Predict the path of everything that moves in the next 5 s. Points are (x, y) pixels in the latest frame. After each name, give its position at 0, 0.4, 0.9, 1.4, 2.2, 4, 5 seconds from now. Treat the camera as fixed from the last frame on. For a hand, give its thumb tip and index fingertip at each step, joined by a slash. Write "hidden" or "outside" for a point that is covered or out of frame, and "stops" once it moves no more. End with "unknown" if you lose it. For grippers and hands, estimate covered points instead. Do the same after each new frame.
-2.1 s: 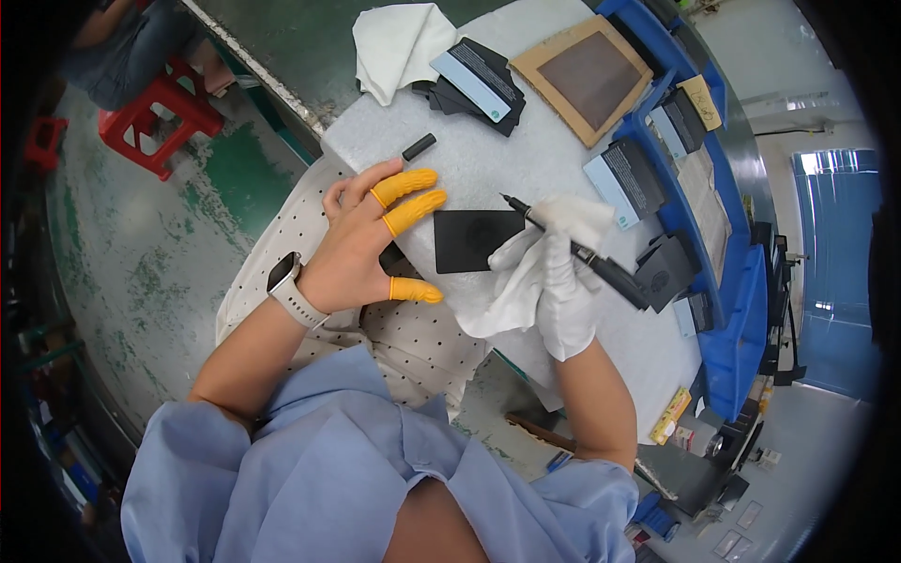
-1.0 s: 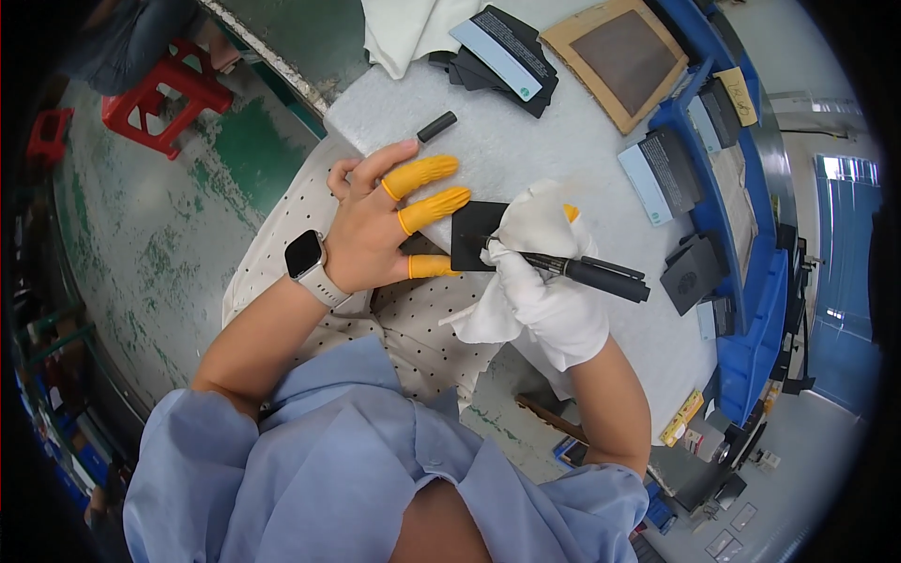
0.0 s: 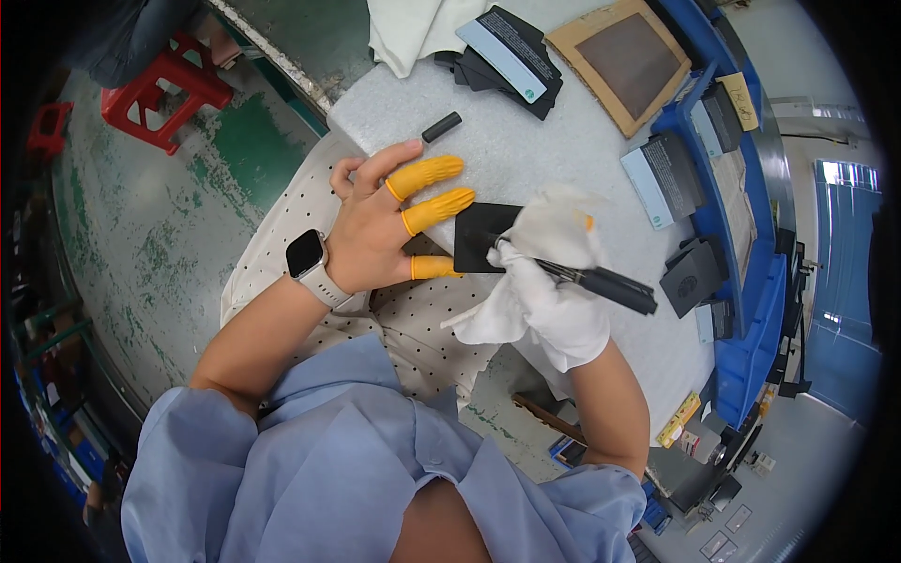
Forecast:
black card with logo and blue-striped back: (484, 232) (515, 244) (509, 252) (514, 372) (485, 406) (458, 272) (459, 277)
black marker pen: (577, 277) (629, 295) (595, 278) stops
white wiping cloth: (527, 256) (617, 293) (699, 362) (642, 348) (652, 353) (586, 273) (633, 284)
large black marker cap: (622, 291) (616, 359) (566, 332) (566, 332) (566, 332) hidden hidden
left hand: (442, 259)/(452, 195) (456, 278)/(452, 190) (430, 267)/(415, 189) (433, 349)/(425, 278) (411, 368)/(418, 308) (405, 284)/(390, 197) (403, 292)/(390, 204)
right hand: (491, 245)/(497, 215) (609, 285)/(616, 265) (728, 333)/(734, 310) (624, 288)/(644, 269) (636, 304)/(659, 281) (521, 228)/(574, 201) (592, 245)/(627, 224)

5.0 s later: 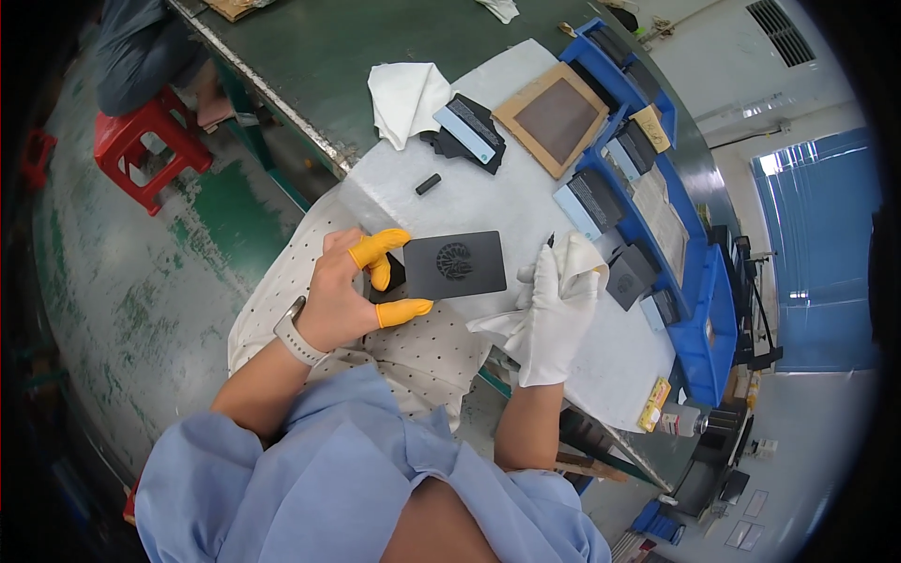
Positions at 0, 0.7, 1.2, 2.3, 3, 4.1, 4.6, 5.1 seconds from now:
black card with logo and blue-striped back: (455, 265) (465, 275) (445, 250) (455, 251) (462, 246) (454, 249) stops
white wiping cloth: (570, 270) (595, 278) (498, 267) (536, 298) (529, 277) (488, 269) (479, 277) (477, 275)
left hand: (408, 299)/(398, 234) (420, 310)/(411, 246) (413, 277)/(404, 224) (415, 276)/(407, 221) (397, 280)/(402, 231) (396, 279)/(419, 215) stops
right hand: (535, 247)/(559, 233) (565, 243)/(580, 235) (465, 271)/(475, 244) (493, 289)/(502, 253) (494, 274)/(505, 250) (465, 276)/(475, 241) (471, 273)/(471, 240) (467, 260)/(473, 247)

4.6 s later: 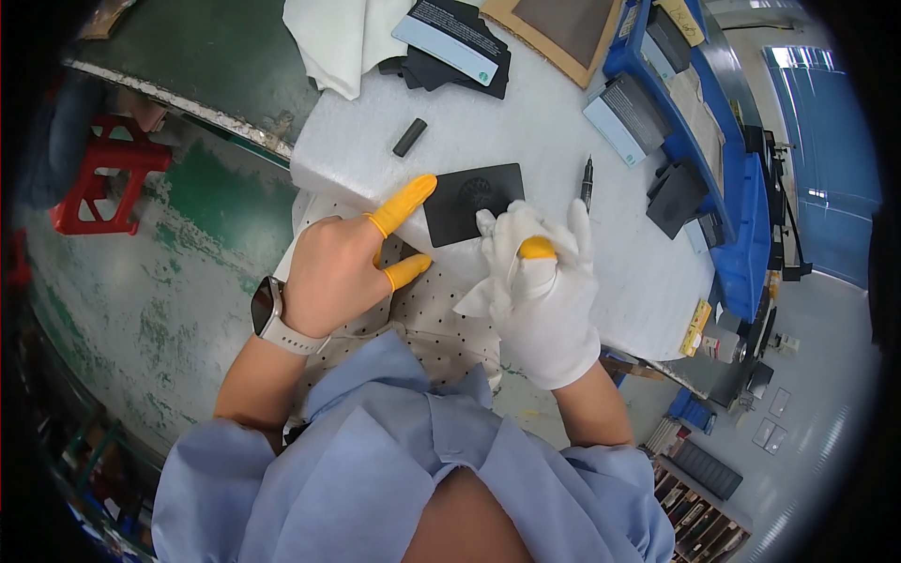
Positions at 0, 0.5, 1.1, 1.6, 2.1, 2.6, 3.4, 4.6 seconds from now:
black card with logo and blue-striped back: (472, 201) (467, 201) (485, 209) (474, 206) (500, 267) (486, 305) (518, 296) (504, 289)
white wiping cloth: (510, 253) (503, 246) (614, 267) (605, 278) (552, 244) (634, 236) (480, 353) (587, 233)
left hand: (401, 254)/(413, 174) (403, 254)/(417, 171) (397, 260)/(401, 187) (427, 244)/(408, 147) (445, 312)/(413, 192) (438, 347)/(404, 225) (468, 342)/(462, 270) (469, 353)/(433, 258)
right hand: (497, 243)/(493, 208) (490, 226)/(495, 211) (640, 245)/(656, 214) (631, 266)/(644, 234) (580, 244)/(622, 211) (630, 214)/(656, 194) (436, 331)/(474, 262) (562, 252)/(591, 207)

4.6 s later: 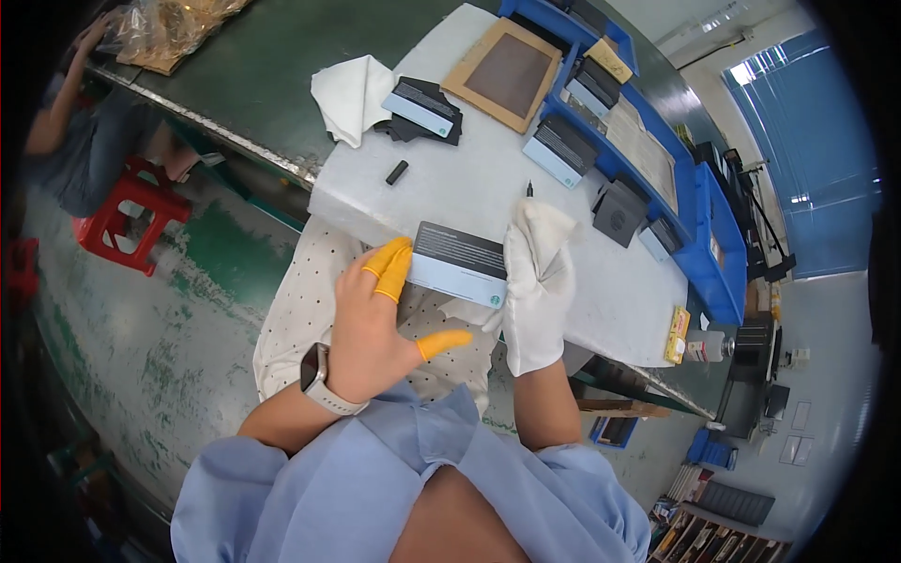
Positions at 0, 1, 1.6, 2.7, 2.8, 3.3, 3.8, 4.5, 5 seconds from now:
black card with logo and blue-striped back: (459, 265) (452, 310) (453, 302) hidden hidden hidden hidden hidden hidden
white wiping cloth: (538, 242) (501, 247) (528, 321) (630, 307) stops
thick stack of black and blue cards: (560, 151) (560, 151) (560, 151) (579, 161) (569, 155) (557, 156) (565, 161) stops
left hand: (441, 329)/(403, 234) (433, 351)/(415, 243) (443, 322)/(437, 249) (548, 163)/(567, 110) (543, 164)/(554, 99) (516, 163)/(516, 103) (543, 192)/(539, 105) (558, 187)/(549, 112) (567, 182)/(556, 100)
right hand: (494, 228)/(514, 198) (450, 276)/(478, 245) (516, 338)/(500, 314) (589, 184)/(610, 175) (568, 171)/(603, 163) (562, 160)/(586, 158) (549, 170)/(583, 137) (593, 157)/(606, 150) (613, 165)/(620, 148)

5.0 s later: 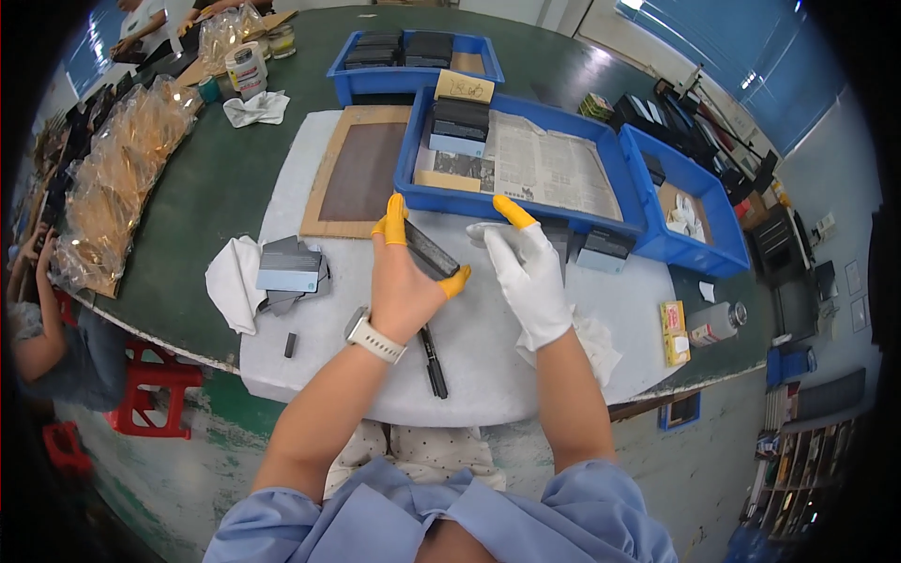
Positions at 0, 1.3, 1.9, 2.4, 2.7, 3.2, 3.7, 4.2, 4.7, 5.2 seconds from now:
black marker pen: (432, 360) (432, 360) (426, 343) (538, 244) (539, 237) (534, 225) (509, 273) (502, 309) (467, 325) (543, 234)
thick stack of black and blue cards: (429, 252) (449, 282) (418, 257) (412, 222) (430, 213) (436, 196) (424, 215) stops
large black marker cap: (438, 380) (438, 380) (439, 380) (517, 288) (516, 288) (501, 298) (485, 307) (490, 333) (460, 328) (374, 253)
left hand: (452, 264)/(392, 190) (454, 318)/(453, 241) (431, 276)/(415, 209) (437, 216)/(384, 191) (447, 198)/(372, 183) (446, 196)/(401, 197) (485, 319)/(459, 293) (475, 327)/(482, 350) (446, 334)/(427, 341) (366, 243)/(317, 226)
right hand: (481, 226)/(488, 196) (423, 323)/(451, 201) (413, 350)/(455, 327) (507, 219)/(499, 229) (515, 212)/(503, 224) (502, 218)/(492, 228) (489, 220)/(480, 253) (521, 231)/(495, 273) (523, 234)/(500, 310) (595, 196)/(531, 196)

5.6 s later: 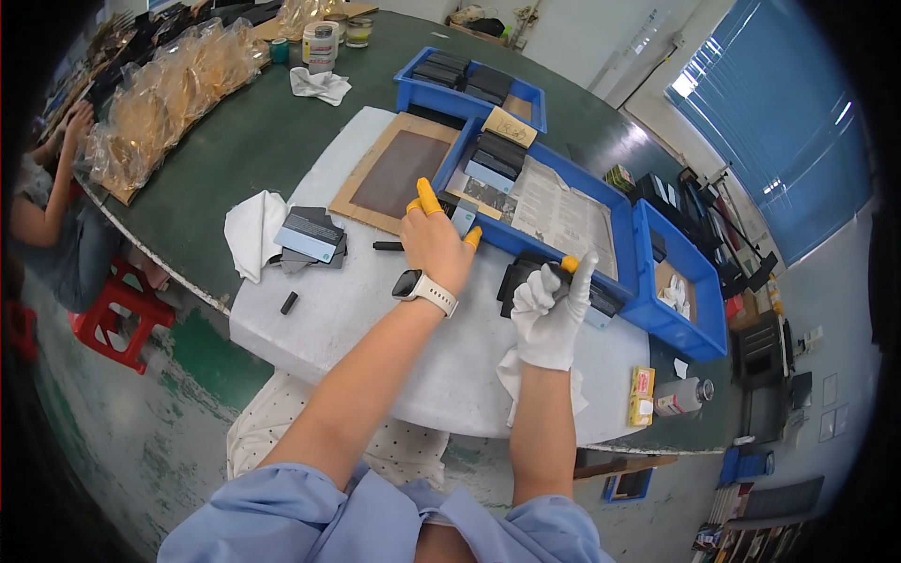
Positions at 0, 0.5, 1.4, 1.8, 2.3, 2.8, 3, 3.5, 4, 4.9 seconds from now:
black marker pen: (552, 263) (519, 291) (507, 319) (509, 318) (511, 319) (513, 321) (513, 320) (510, 317) (514, 315) (548, 343)
thick stack of black and blue cards: (458, 215) (464, 310) (448, 332) (447, 332) (446, 333) (444, 333) (444, 332) (443, 332) (446, 331) (456, 341)
left hand: (462, 228)/(412, 185) (465, 343)/(453, 249) (452, 360)/(454, 307) (449, 359)/(451, 300) (446, 361)/(451, 301) (447, 360)/(451, 301) (445, 359)/(448, 304) (446, 360)/(451, 300) (446, 360)/(450, 297) (450, 350)/(465, 306)
right hand: (583, 254)/(554, 253) (452, 331)/(497, 249) (449, 353)/(464, 300) (451, 354)/(467, 297) (452, 350)/(471, 302) (451, 348)/(469, 299) (452, 349)/(471, 298) (453, 353)/(471, 298) (456, 350)/(479, 295) (497, 334)/(505, 320)

